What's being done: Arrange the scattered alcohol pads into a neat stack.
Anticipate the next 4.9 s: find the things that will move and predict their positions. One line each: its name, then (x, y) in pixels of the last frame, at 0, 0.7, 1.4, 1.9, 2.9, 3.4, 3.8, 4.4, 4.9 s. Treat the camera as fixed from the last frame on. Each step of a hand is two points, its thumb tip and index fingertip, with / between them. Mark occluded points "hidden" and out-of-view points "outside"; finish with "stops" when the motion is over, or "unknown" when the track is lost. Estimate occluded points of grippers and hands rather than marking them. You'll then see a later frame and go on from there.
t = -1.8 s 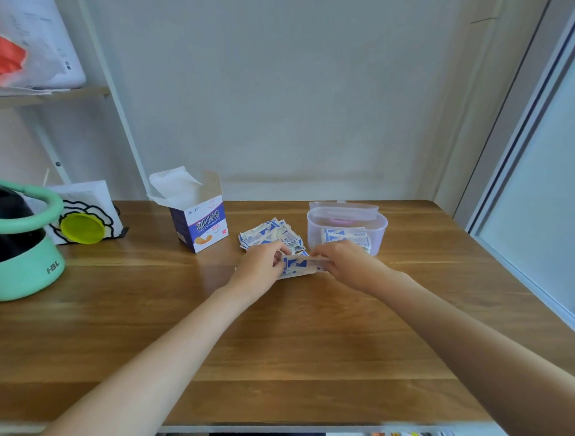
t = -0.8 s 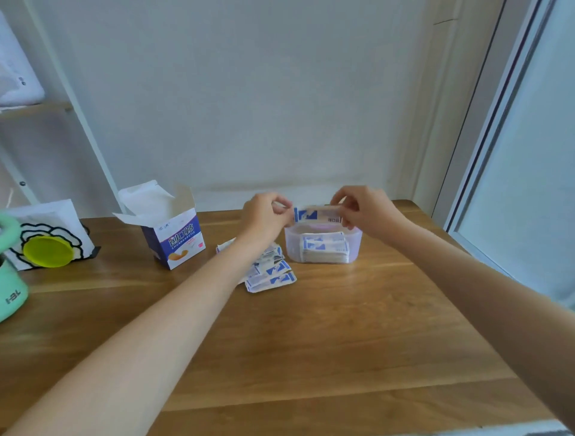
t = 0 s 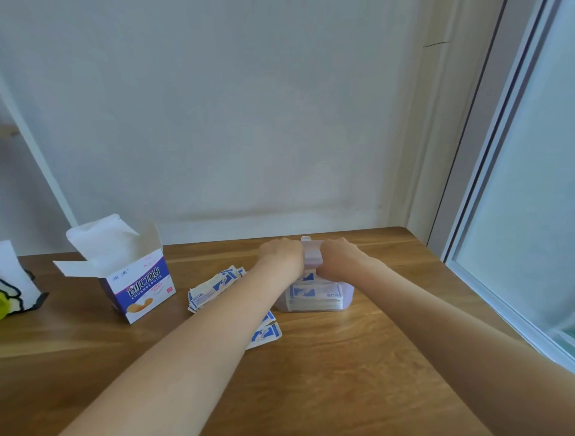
small stack of blue-and-white pads: hidden hidden hidden (243, 328) (218, 296) (198, 312) (204, 338) (210, 326) (244, 297)
left hand: (292, 261)/(291, 255) (307, 270)/(298, 258) (303, 258)/(301, 251) (227, 316)/(200, 311) (200, 334)/(197, 323) (191, 313)/(202, 309) (198, 348)/(197, 326) (213, 327)/(213, 318) (223, 290)/(225, 286)
right hand: (327, 264)/(330, 264) (309, 278)/(313, 279) (313, 277)/(316, 269) (257, 334)/(241, 312) (229, 306)/(228, 308) (192, 316)/(196, 313) (218, 330)/(209, 318) (229, 320)/(218, 311) (268, 283)/(260, 278)

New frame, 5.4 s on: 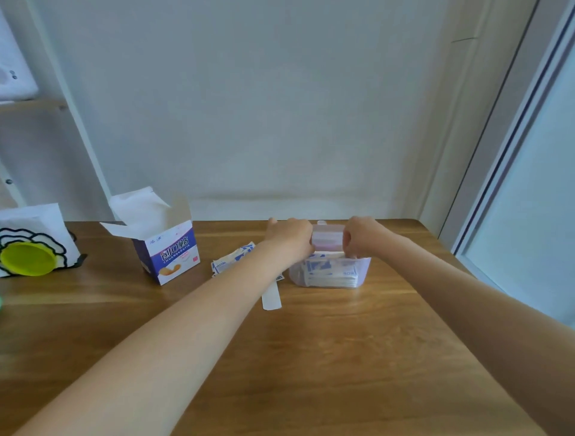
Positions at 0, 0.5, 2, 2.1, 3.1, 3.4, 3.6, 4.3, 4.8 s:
small stack of blue-and-white pads: (327, 256) (340, 262) (329, 257) stops
bunch of blue-and-white pads: hidden hidden (240, 273) (237, 277) (245, 277) (250, 287) (266, 282) (272, 285) (260, 285)
left hand: (308, 237)/(306, 244) (318, 240)/(327, 248) (236, 274)/(235, 272) (233, 278)/(231, 278) (237, 284)/(237, 283) (245, 292)/(249, 280) (253, 279)/(256, 267) (232, 265)/(232, 254) (251, 284)/(251, 275)
right hand: (354, 249)/(349, 247) (338, 246)/(349, 245) (245, 278)/(245, 268) (245, 285)/(246, 279) (252, 255)/(247, 254) (253, 276)/(248, 273) (271, 273)/(265, 258) (272, 279)/(268, 281) (259, 276)/(259, 269)

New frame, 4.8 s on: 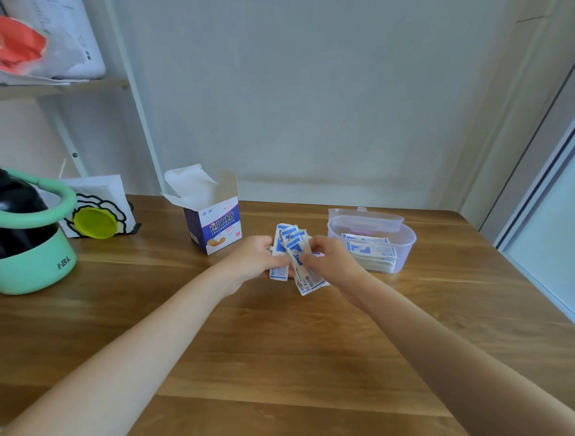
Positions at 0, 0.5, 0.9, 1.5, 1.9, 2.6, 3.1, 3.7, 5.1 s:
bunch of blue-and-white pads: (302, 261) (306, 257) (335, 256) (307, 277) (331, 260) (320, 261) (333, 290) (335, 288) (370, 233)
left hand: (294, 258)/(293, 250) (305, 256)/(305, 260) (303, 276)/(305, 256) (302, 292)/(297, 279) (290, 259)/(299, 243) (309, 281)/(308, 264) (319, 291)/(319, 281) (313, 279)/(326, 263) (360, 219)/(354, 216)
right hand: (301, 251)/(301, 246) (303, 251)/(295, 248) (333, 258)/(331, 248) (311, 286)/(309, 275) (324, 263)/(324, 254) (336, 257)/(325, 243) (348, 290)/(341, 276) (352, 282)/(342, 279) (386, 228)/(387, 233)

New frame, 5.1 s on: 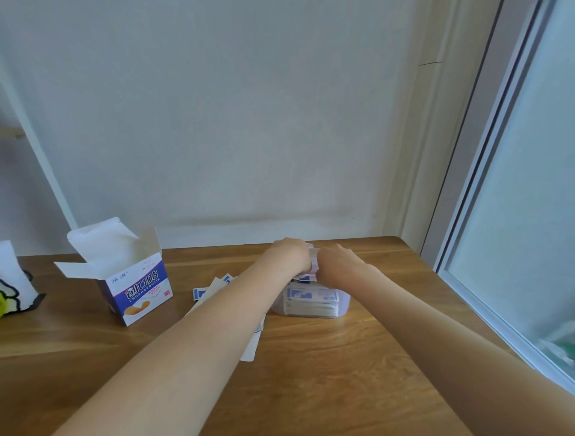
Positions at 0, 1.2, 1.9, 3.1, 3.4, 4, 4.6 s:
bunch of blue-and-white pads: hidden hidden hidden (230, 302) (246, 291) (274, 318) (280, 329)
single wrapped pad: (251, 347) (251, 347) (251, 347) (251, 347) (251, 347) (255, 343) (247, 334)
left hand: (298, 263)/(293, 258) (273, 244)/(278, 246) (218, 326)/(221, 322) (229, 303)/(225, 289) (216, 293)/(215, 290) (270, 347)/(245, 342) (245, 347)/(251, 310)
right hand: (326, 269)/(327, 274) (294, 250)/(293, 254) (269, 313)/(262, 286) (229, 288)/(225, 289) (237, 282)/(242, 276) (286, 315)/(273, 290) (290, 322)/(284, 323)

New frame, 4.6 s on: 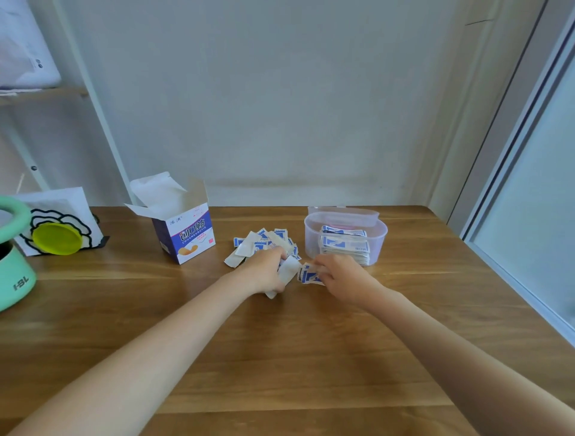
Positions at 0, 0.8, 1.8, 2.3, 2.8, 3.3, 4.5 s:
bunch of blue-and-white pads: (313, 274) (306, 260) (315, 281) (312, 272) (342, 223) (344, 233) (345, 232)
single wrapped pad: (284, 275) (273, 258) hidden hidden hidden hidden hidden
left hand: (282, 287)/(286, 259) (278, 259)/(275, 255) (299, 283)/(300, 280) (293, 268)/(304, 254) (320, 209)/(319, 204) (315, 217)/(315, 222) (336, 220)/(327, 231)
right hand: (322, 269)/(316, 270) (299, 251)/(292, 249) (329, 281)/(329, 274) (332, 269)/(319, 263) (368, 213)/(353, 214) (370, 225)/(366, 225) (360, 224)/(365, 230)

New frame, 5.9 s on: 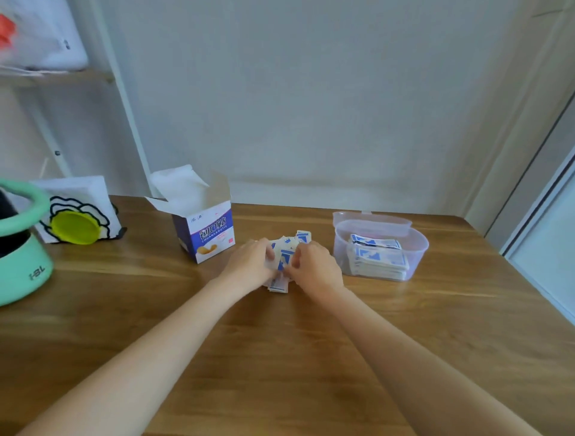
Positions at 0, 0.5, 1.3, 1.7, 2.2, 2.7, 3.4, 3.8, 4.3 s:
few blue-and-white pads: (287, 259) (304, 255) (292, 281) (310, 264) (339, 249) (327, 263) (308, 278) (294, 271) (297, 289)
single wrapped pad: (279, 277) (288, 281) (270, 287) (267, 292) (267, 292) (267, 292) (267, 290) (267, 275) (268, 275)
left hand: (281, 269)/(274, 256) (281, 264)/(273, 255) (261, 278)/(257, 260) (252, 266)/(241, 239) (302, 265)/(301, 265) (300, 267)/(298, 263) (268, 284)/(275, 268) (269, 267)/(265, 262) (236, 276)/(234, 284)
right hand: (287, 266)/(293, 263) (299, 266)/(295, 232) (299, 283)/(304, 289) (328, 263)/(322, 243) (340, 251)/(334, 267) (342, 262)/(324, 258) (314, 273)/(308, 268) (306, 270)/(299, 256) (310, 284)/(298, 276)

